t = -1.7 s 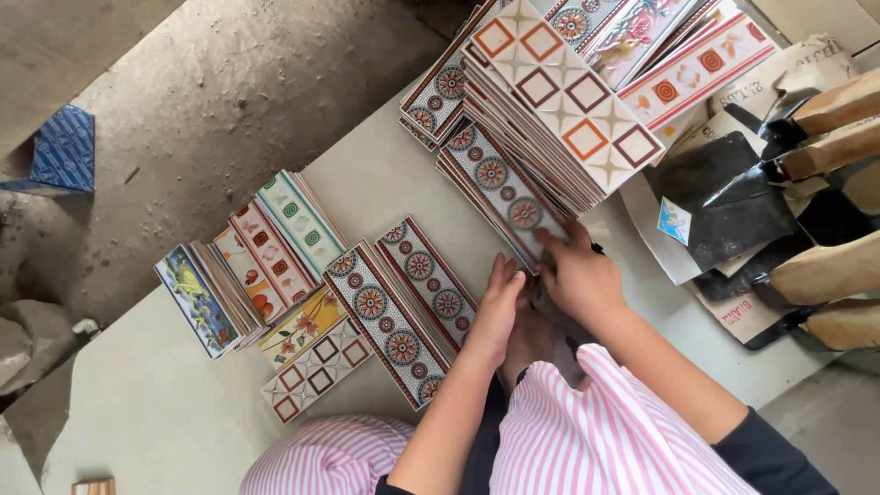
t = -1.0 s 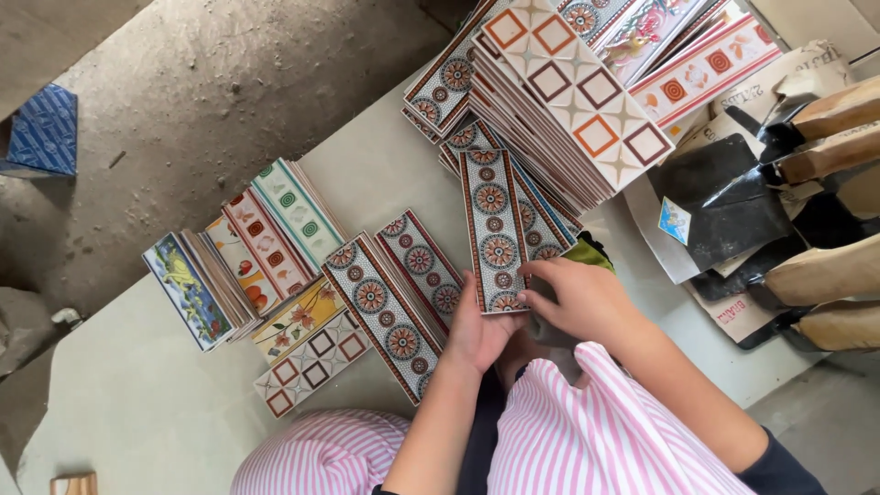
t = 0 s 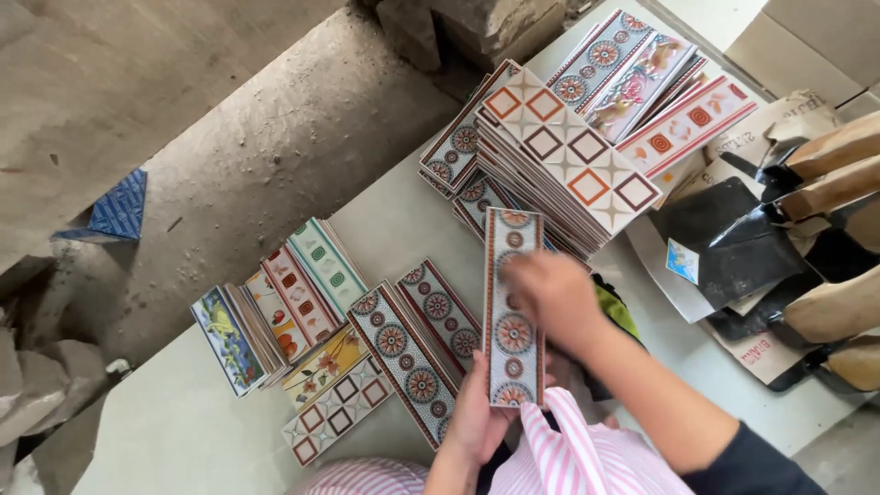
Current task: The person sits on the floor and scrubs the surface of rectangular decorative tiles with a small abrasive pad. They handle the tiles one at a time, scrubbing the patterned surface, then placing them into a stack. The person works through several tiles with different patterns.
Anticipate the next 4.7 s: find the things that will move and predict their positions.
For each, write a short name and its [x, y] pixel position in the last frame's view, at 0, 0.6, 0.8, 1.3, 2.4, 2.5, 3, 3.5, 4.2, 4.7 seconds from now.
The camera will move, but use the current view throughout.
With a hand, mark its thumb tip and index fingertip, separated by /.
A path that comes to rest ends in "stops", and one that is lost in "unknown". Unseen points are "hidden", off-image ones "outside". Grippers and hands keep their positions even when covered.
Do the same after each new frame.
orange medallion patterned tile: [513, 311] [508, 338] [491, 323] [504, 324] [444, 268] [425, 270] [517, 315] [488, 341] [467, 373] [399, 369]
small gray abrasive pad: [510, 282] [517, 256] [480, 346] [478, 362] [457, 358] [459, 383] [545, 232] [505, 239] [542, 300] [469, 405]
left hand: [479, 351]/[532, 347] [471, 382]/[501, 362] [454, 370]/[484, 354] [469, 373]/[490, 360] [425, 346]/[466, 312] [411, 341]/[465, 303] [478, 378]/[509, 335] [445, 397]/[484, 364] [432, 437]/[481, 405] [400, 425]/[400, 397]
right hand: [516, 279]/[503, 273] [506, 246]/[502, 244] [475, 340]/[470, 333] [469, 360]/[468, 353] [451, 355]/[447, 347] [464, 393]/[452, 374] [534, 221]/[532, 217] [509, 235]/[494, 235] [555, 253]/[537, 258] [439, 392]/[427, 361]

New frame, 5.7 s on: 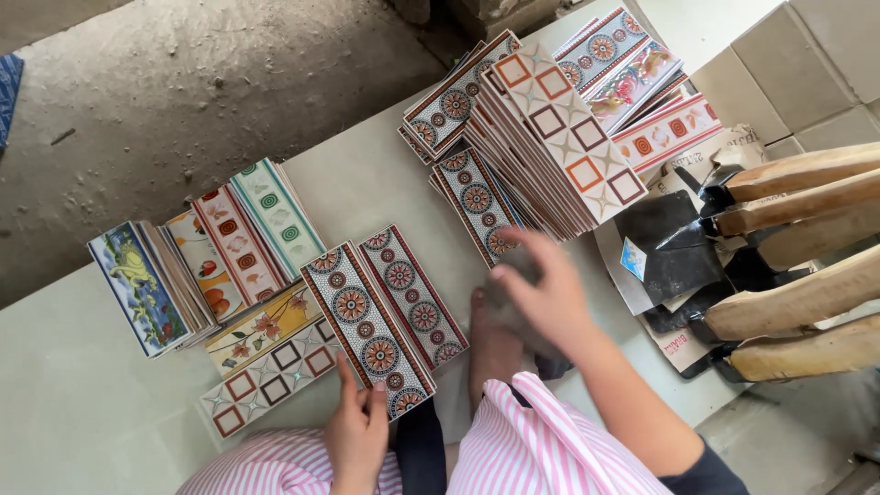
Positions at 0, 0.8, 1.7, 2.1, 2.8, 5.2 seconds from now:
orange medallion patterned tile: [367, 331] [316, 313] stops
tile with squares and stars: [568, 131] [568, 137] [384, 337] [362, 316] [346, 362] hidden
small gray abrasive pad: [512, 292] [600, 240] [506, 331] [337, 281] [287, 275] [301, 372]
left hand: [380, 384]/[333, 352] [534, 294]/[550, 287] [357, 365]/[432, 346] [296, 359]/[396, 322] [315, 412]/[381, 399] unknown
right hand: [497, 270]/[501, 235] [582, 236]/[628, 173] [490, 332]/[477, 308] [329, 279]/[304, 204] [319, 309]/[264, 273] [338, 366]/[268, 329]

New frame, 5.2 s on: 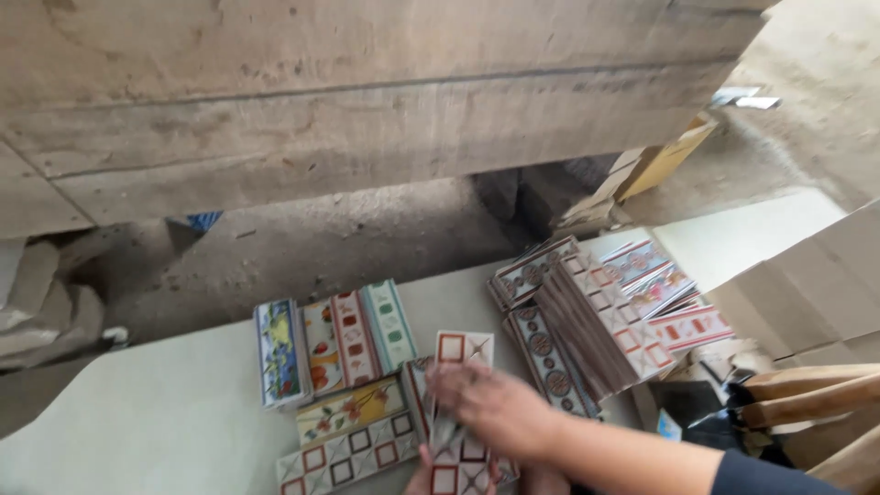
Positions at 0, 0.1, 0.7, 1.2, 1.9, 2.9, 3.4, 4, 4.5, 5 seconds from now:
tile with squares and stars: hidden [464, 435] [474, 436] [463, 414] [462, 404] [429, 400] [449, 411] [475, 428] [479, 439] [489, 442]
small gray abrasive pad: [443, 419] [460, 379] [473, 351] [445, 378] outside [462, 453] [453, 417] [453, 402] [454, 389] [500, 341]
right hand: [466, 423]/[432, 380] [478, 388]/[448, 343] [472, 362]/[474, 311] [471, 380]/[431, 356] outside [477, 469]/[458, 467] [468, 433]/[442, 420] [479, 410]/[449, 397] [490, 399]/[453, 382] [500, 348]/[497, 324]

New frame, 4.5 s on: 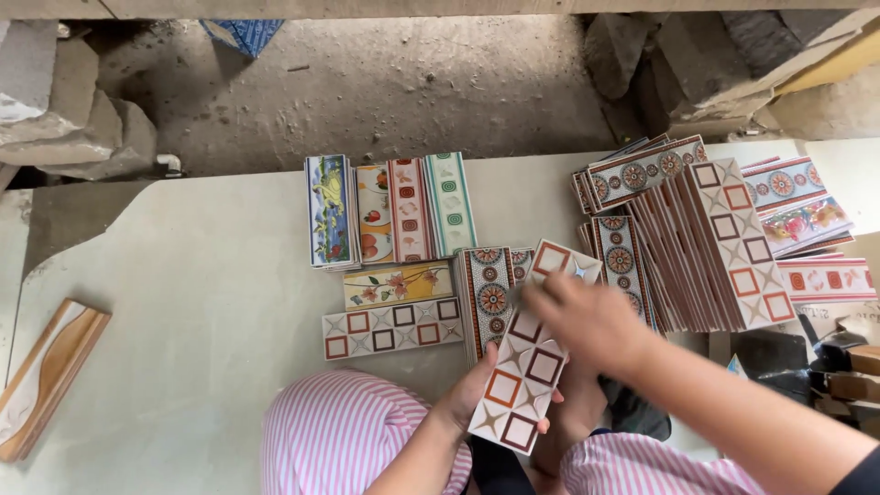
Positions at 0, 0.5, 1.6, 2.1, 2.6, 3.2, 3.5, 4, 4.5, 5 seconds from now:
tile with squares and stars: [535, 349] [543, 352] [376, 316] [388, 332] [402, 325] [394, 329] stops
tile with squares and stars: [741, 242] [741, 242] [741, 242] [741, 242] [741, 242] [741, 242] [741, 242] [731, 227] [732, 232] [659, 248]
small gray abrasive pad: [521, 296] [588, 253] [483, 338] [504, 324] [512, 319] [510, 322] [523, 325] [716, 219] [730, 232] [685, 236]
left hand: [491, 346]/[555, 361] [501, 347]/[564, 370] [291, 309]/[281, 298] [321, 309]/[311, 299] [345, 318]/[320, 311] [433, 368]/[430, 303] [427, 341]/[432, 305] [445, 350]/[439, 295] [660, 337]/[658, 300] [637, 268]/[668, 259]
right hand: [561, 314]/[523, 288] [587, 261]/[589, 232] [459, 327]/[484, 311] [483, 311]/[500, 303] [494, 307]/[515, 298] [494, 309]/[516, 295] [506, 312]/[527, 297] [700, 220]/[729, 204] [715, 257]/[753, 228] [660, 259]/[698, 240]

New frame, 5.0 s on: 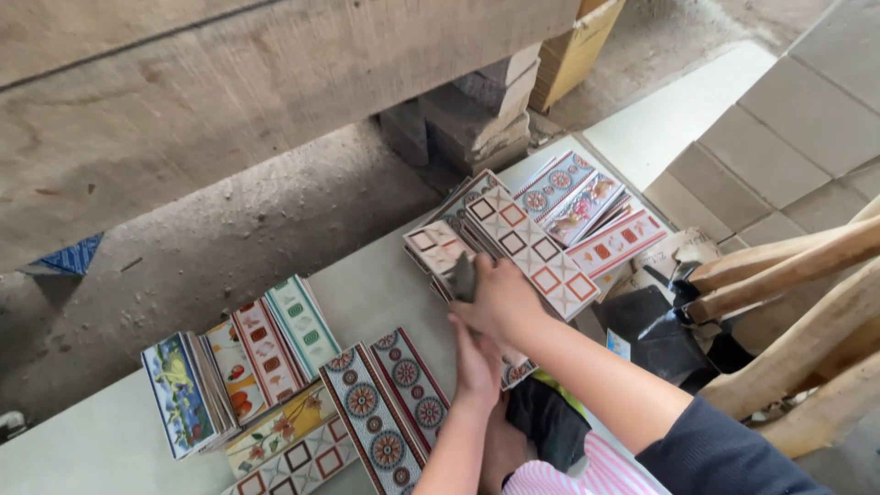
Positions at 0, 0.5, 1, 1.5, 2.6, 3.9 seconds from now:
tile with squares and stars: [465, 292] [367, 420] [337, 436] [327, 446] [353, 429] [273, 439]
small gray abrasive pad: [463, 279] [375, 409] [343, 449] [322, 430] [355, 477] [367, 485]
left hand: [450, 320]/[484, 293] [365, 468]/[393, 427] [312, 463]/[390, 418] outside/[386, 450] [323, 448]/[403, 433] [273, 461]/[324, 410]
right hand: [450, 308]/[478, 276] [389, 462]/[374, 385] [384, 468]/[341, 461] [353, 426]/[309, 437] [385, 489]/[341, 491] [392, 487]/outside

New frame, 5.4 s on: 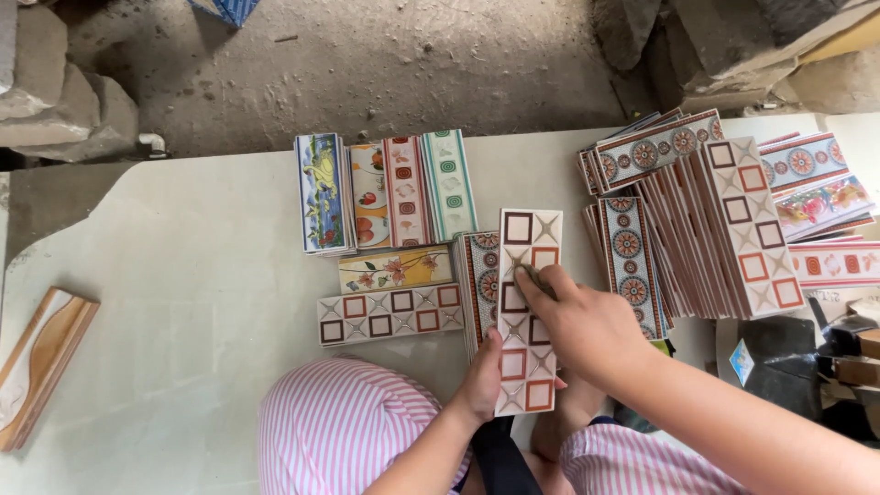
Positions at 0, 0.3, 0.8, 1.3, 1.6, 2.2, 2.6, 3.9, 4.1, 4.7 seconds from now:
tile with squares and stars: [528, 312] [480, 291] [546, 326] [537, 325] [509, 305] [504, 300] [499, 301] [527, 317] [530, 310] [521, 300]
small gray abrasive pad: [538, 282] [502, 372] [555, 264] [567, 270] [551, 306] [534, 270] [515, 353] [501, 352] [521, 326] [506, 406]
left hand: [493, 332]/[549, 332] [449, 315]/[513, 297] [510, 344]/[574, 346] [497, 340]/[565, 336] [469, 328]/[532, 324] [460, 321]/[529, 307] [461, 316]/[514, 313] [486, 320]/[534, 336] [485, 322]/[554, 339] [481, 315]/[548, 318]
right hand: [552, 319]/[525, 272] [541, 403]/[492, 368] [574, 280]/[558, 230] [574, 265]/[574, 223] [555, 317]/[560, 309] [551, 300]/[527, 263] [526, 384]/[496, 361] [526, 377]/[502, 352] [538, 342]/[517, 325] [529, 413]/[521, 418]

